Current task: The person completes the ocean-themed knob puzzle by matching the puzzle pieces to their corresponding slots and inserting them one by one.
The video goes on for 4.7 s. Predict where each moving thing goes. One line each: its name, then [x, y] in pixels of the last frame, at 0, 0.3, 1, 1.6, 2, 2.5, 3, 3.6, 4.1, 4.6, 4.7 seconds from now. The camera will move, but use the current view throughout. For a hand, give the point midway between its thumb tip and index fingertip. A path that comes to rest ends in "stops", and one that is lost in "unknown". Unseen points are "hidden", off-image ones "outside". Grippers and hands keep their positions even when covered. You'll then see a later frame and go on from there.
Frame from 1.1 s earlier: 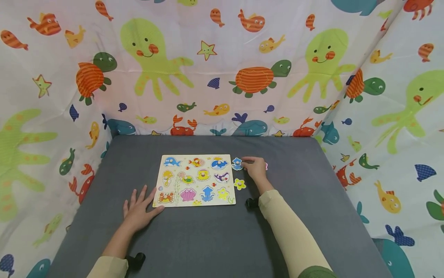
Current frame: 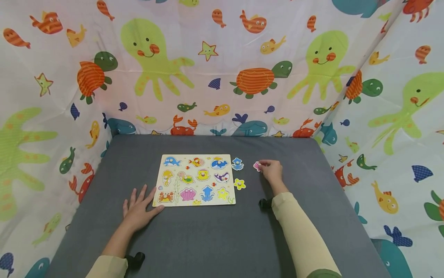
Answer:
pink shell puzzle piece: [259, 166] [258, 166] [241, 165] [222, 176] [208, 182] [191, 190] [186, 195] stops
right hand: [260, 163] [259, 163] [243, 163] [224, 172] [209, 179] [191, 186] [187, 191] [185, 192] [192, 187] [215, 174] [220, 170]

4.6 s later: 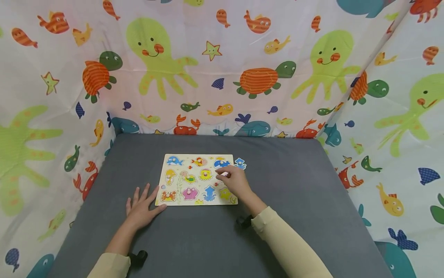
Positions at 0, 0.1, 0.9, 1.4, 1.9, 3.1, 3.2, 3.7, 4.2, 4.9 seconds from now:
blue squid puzzle piece: [240, 163] [240, 163] [238, 164] [238, 164] [240, 165] [221, 179] [218, 182] [209, 193] stops
right hand: [218, 174] [223, 170] [242, 161] [240, 161] [242, 161] [222, 176] [219, 179] [211, 188] [209, 190] [227, 181]

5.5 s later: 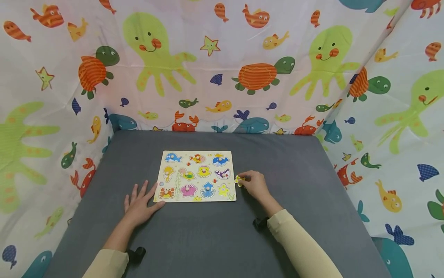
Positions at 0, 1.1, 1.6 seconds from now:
yellow starfish puzzle piece: [239, 181] [229, 185] [223, 190]
right hand: [240, 178] [231, 183] [224, 188]

